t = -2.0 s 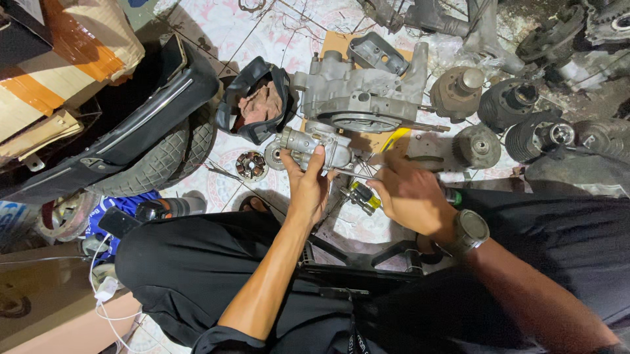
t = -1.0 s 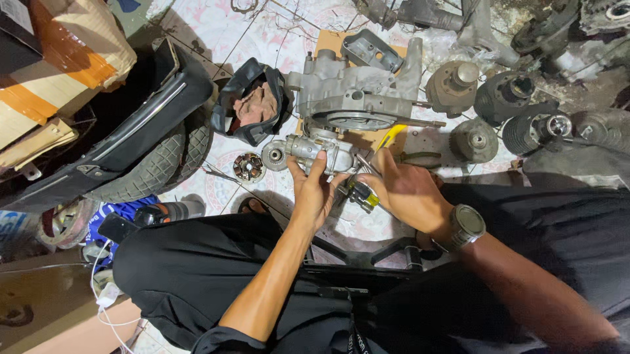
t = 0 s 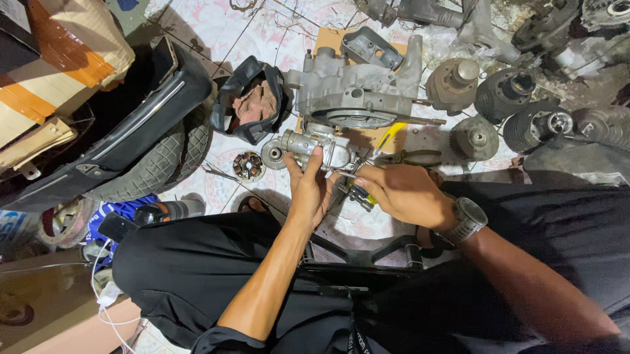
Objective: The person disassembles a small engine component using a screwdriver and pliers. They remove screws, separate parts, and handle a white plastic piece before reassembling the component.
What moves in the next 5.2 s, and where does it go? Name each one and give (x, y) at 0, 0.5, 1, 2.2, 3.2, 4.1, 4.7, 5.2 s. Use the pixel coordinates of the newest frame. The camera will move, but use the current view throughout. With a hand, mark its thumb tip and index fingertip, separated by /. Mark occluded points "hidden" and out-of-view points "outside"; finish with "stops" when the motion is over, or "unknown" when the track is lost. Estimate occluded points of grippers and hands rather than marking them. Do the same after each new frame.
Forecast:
silver carburetor body with white float: (310, 146) (312, 145) (311, 145) (302, 145) (305, 146) (302, 146) (266, 143) (266, 139)
metal carburetor float bowl: (341, 155) (343, 157) (342, 157) (333, 153) (334, 153) (332, 152) (297, 144) (297, 144)
green-handled screwdriver: (394, 187) (395, 186) (398, 182) (396, 178) (397, 179) (392, 168) (383, 156) (381, 148)
left hand: (318, 147)/(300, 146) (324, 147)/(304, 142) (325, 146)/(302, 143) (311, 144)/(292, 145) (310, 149)/(299, 153) (306, 144)/(294, 148) (266, 146)/(254, 152) (266, 141)/(255, 147)
right hand: (361, 179)/(360, 182) (362, 180)/(364, 188) (369, 180)/(369, 179) (366, 177)/(380, 183) (369, 180)/(375, 167) (367, 157)/(377, 162) (374, 156)/(374, 151) (367, 144)/(380, 148)

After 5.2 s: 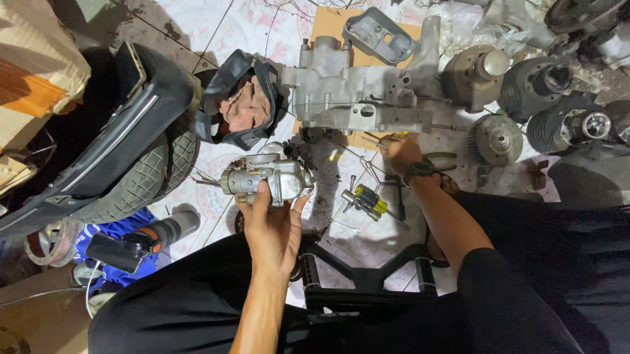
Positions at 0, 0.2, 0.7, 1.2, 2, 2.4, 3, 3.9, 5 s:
silver carburetor body with white float: (260, 179) (263, 179) (279, 185) (315, 186) (318, 196) (331, 207) (340, 211) (329, 205) (276, 207)
metal carburetor float bowl: (297, 182) (299, 182) (316, 192) (327, 203) (348, 223) (364, 234) (375, 236) (385, 241) (515, 172)
green-handled screwdriver: (389, 147) (390, 146) (402, 166) (433, 219) (424, 259) (401, 241) (406, 243) (408, 257) (557, 198)
left hand: (259, 186)/(247, 185) (261, 186)/(248, 190) (285, 194)/(262, 184) (322, 206)/(284, 170) (308, 204)/(298, 174) (337, 220)/(325, 181) (344, 212)/(341, 188) (311, 207)/(297, 174) (223, 214)/(287, 180)
right hand: (373, 142)/(388, 147) (382, 150)/(393, 152) (394, 170)/(405, 166) (405, 220)/(396, 201) (396, 246)/(388, 214) (360, 262)/(380, 208) (365, 257)/(388, 209) (368, 261)/(390, 212) (477, 196)/(534, 147)

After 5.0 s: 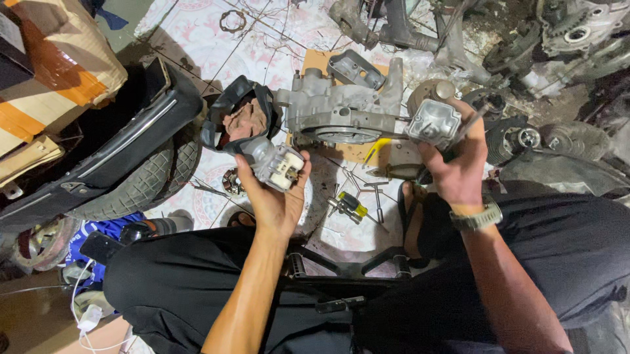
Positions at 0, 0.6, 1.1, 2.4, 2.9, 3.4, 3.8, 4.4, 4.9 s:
silver carburetor body with white float: (273, 163) (272, 166) (277, 165) (268, 171) (274, 169) (282, 168) (283, 167) (286, 170) (280, 169)
metal carburetor float bowl: (434, 122) (373, 156) (369, 176) (353, 160) (352, 161) (389, 158) (403, 154) stops
green-handled screwdriver: (461, 136) (390, 162) hidden hidden hidden hidden hidden hidden hidden
left hand: (233, 160)/(281, 146) (234, 156)/(283, 148) (242, 157)/(282, 147) (240, 164)/(268, 151) (248, 159)/(275, 147) (255, 159)/(283, 148) (257, 158)/(283, 149) (261, 158)/(290, 150) (247, 159)/(289, 152)
right hand: (414, 143)/(443, 104) (370, 173)/(379, 136) (367, 189)/(374, 163) (349, 169)/(357, 149) (351, 172)/(361, 150) (384, 167)/(399, 151) (397, 160)/(410, 156) (403, 162)/(419, 161) (341, 203)/(337, 200)

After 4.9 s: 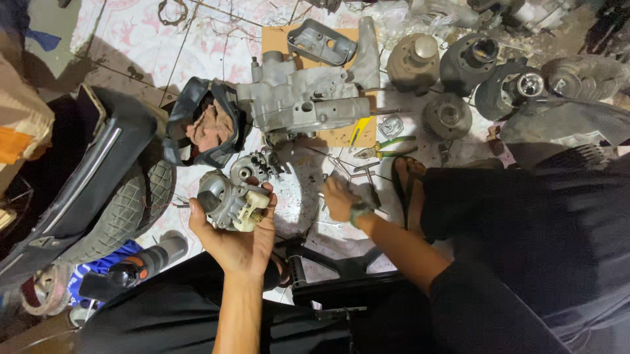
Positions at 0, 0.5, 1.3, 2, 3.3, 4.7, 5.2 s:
silver carburetor body with white float: (232, 204) (222, 208) (231, 196) (231, 201) (228, 202) (226, 223) (238, 226)
yellow utility knife: (359, 130) (359, 130) (348, 141) (334, 177) (349, 186) stops
left hand: (188, 204)/(240, 180) (175, 210)/(226, 183) (194, 197)/(220, 172) (187, 201)/(230, 178) (191, 200)/(227, 179) (185, 226)/(225, 202) (188, 227)/(236, 208)
right hand: (331, 193)/(327, 192) (320, 181)/(321, 174) (355, 143)/(354, 135) (339, 174)/(347, 176) (347, 146)/(341, 146) (341, 153)/(343, 153) (370, 153)/(375, 152)

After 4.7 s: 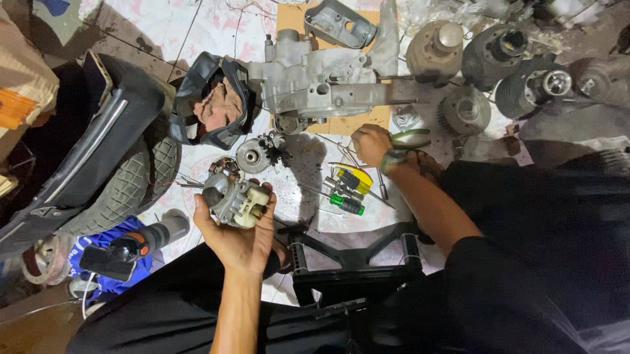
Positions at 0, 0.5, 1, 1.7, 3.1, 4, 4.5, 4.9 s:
silver carburetor body with white float: (236, 202) (248, 205) (261, 213) (262, 213) (255, 209) (272, 212) (285, 218) (287, 218)
left hand: (194, 201)/(236, 180) (197, 202)/(248, 186) (213, 196)/(271, 184) (217, 189)/(274, 187) (256, 192)/(233, 189) (252, 191)/(256, 188) (254, 188)/(289, 193) (259, 185)/(296, 195)
right hand: (353, 141)/(355, 141) (384, 143)/(389, 142) (351, 178)/(337, 164) (333, 170)/(325, 160) (306, 206)/(297, 206) (301, 224)/(297, 223) (305, 220)/(294, 213) (300, 233)/(294, 224)

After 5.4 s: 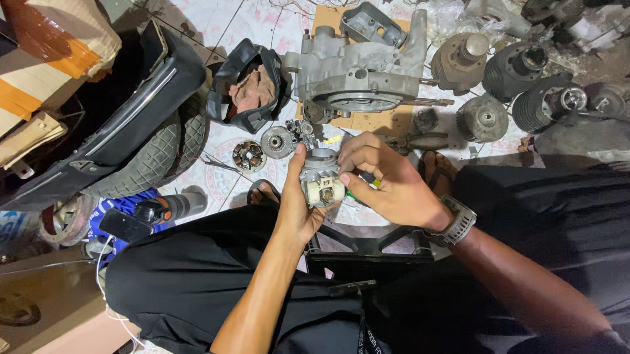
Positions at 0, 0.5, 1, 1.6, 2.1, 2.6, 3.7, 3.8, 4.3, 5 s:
silver carburetor body with white float: (323, 179) (322, 180) (322, 179) (322, 180) (320, 178) (309, 174) (316, 166) (317, 164) (319, 162) (330, 175)
thin metal float pin: hidden hidden (347, 172) (364, 152) (356, 167) hidden hidden hidden hidden hidden
left hand: (303, 144)/(330, 164) (301, 144)/(330, 166) (302, 143)/(334, 166) (299, 143)/(333, 166) (299, 143)/(330, 164) (285, 142)/(315, 160) (296, 133)/(320, 154) (298, 133)/(320, 152) (299, 131)/(324, 151) (305, 140)/(340, 163)
right hand: (343, 177)/(342, 171) (347, 176)/(347, 170) (349, 173)/(350, 172) (372, 153)/(375, 153) (364, 169)/(372, 169) (357, 164)/(346, 155) (400, 132)/(401, 130) (395, 133)/(398, 133) (398, 136)/(401, 137) (384, 147)/(378, 145)

